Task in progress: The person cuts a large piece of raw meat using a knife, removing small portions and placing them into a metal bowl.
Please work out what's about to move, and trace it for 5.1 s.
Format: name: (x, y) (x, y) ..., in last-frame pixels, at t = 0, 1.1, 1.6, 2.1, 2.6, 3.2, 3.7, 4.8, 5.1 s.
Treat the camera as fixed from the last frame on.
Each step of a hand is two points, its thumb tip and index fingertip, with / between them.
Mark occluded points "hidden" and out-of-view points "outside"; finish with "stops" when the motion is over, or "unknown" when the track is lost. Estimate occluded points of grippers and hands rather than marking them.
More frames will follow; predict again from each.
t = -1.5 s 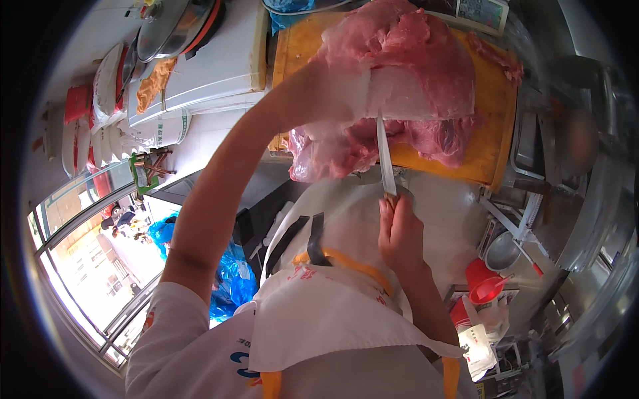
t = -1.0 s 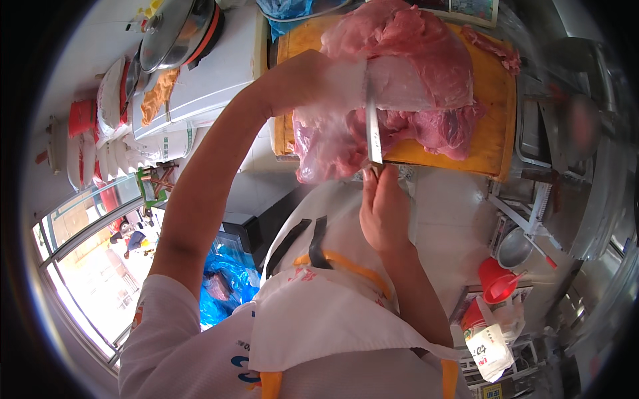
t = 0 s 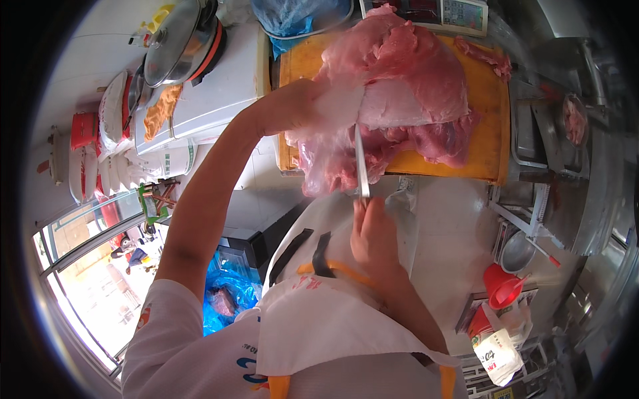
steel butcher knife: (361, 166) (386, 107) (380, 112) (373, 118) (375, 157) (367, 132) (367, 156) (351, 127) (343, 145)
large piece of raw meat: (389, 100) (390, 92) (386, 92) (384, 92) (379, 93) (380, 95) (380, 97) (376, 91) (343, 88)
left hand: (334, 128)/(340, 107) (364, 97)/(363, 88) (355, 95)/(351, 92) (339, 86)/(338, 80) (332, 80)/(322, 91) (332, 79)/(320, 84) (332, 113)/(329, 99) (326, 84)/(338, 75) (306, 99)/(314, 89)
right hand: (359, 205)/(366, 208) (383, 153)/(394, 145) (384, 165)/(394, 166) (378, 169)/(389, 168) (382, 194)/(391, 193) (371, 184)/(380, 185) (376, 200)/(384, 198) (339, 165)/(349, 168) (333, 187)/(344, 183)

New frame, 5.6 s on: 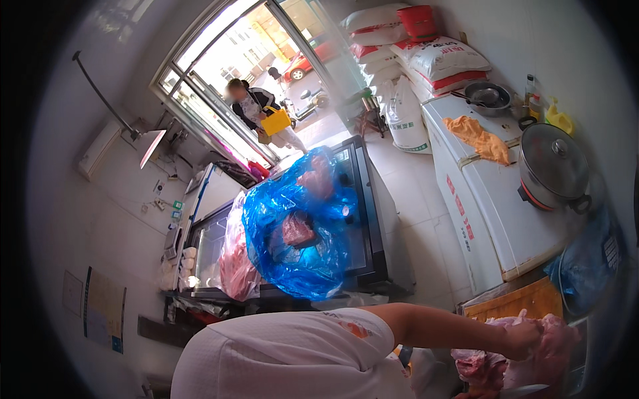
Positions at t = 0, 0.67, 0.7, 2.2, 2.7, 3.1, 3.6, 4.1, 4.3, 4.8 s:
steel butcher knife: (524, 390) (515, 366) (514, 366) (497, 347) (488, 380) outside (512, 374) (492, 361) (515, 354) (506, 350)
large piece of raw meat: (519, 357) (530, 353) (529, 354) (531, 357) (529, 359) (532, 355) (530, 349) stops
left hand: (528, 354)/(529, 352) (529, 333)/(531, 335) (529, 335)/(531, 336) (545, 319)/(535, 325) (525, 333)/(527, 334) (496, 395)/(501, 393) (507, 346)/(516, 335) (529, 335)/(520, 332) (526, 336)/(517, 333) (524, 327)/(519, 328)
right hand: (496, 391)/(496, 388) (489, 368)/(483, 369) (488, 368)/(482, 369) (466, 353)/(465, 358) (459, 384)/(456, 387) outside (483, 386)/(475, 386) (468, 370)/(464, 377) (483, 364)/(480, 371) (478, 361)/(475, 370)

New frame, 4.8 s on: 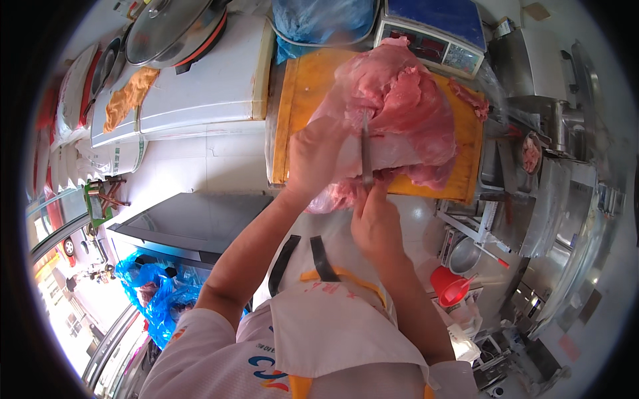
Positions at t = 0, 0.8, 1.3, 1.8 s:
steel butcher knife: (366, 155) (400, 149) (429, 175) (460, 188)
left hand: (344, 130)/(343, 135) (309, 95)/(307, 96) (304, 97)/(309, 93) (314, 103)/(318, 97)
right hand: (361, 195)/(374, 200) (386, 180)/(395, 187) (406, 191)/(408, 197) (448, 210)/(445, 213)

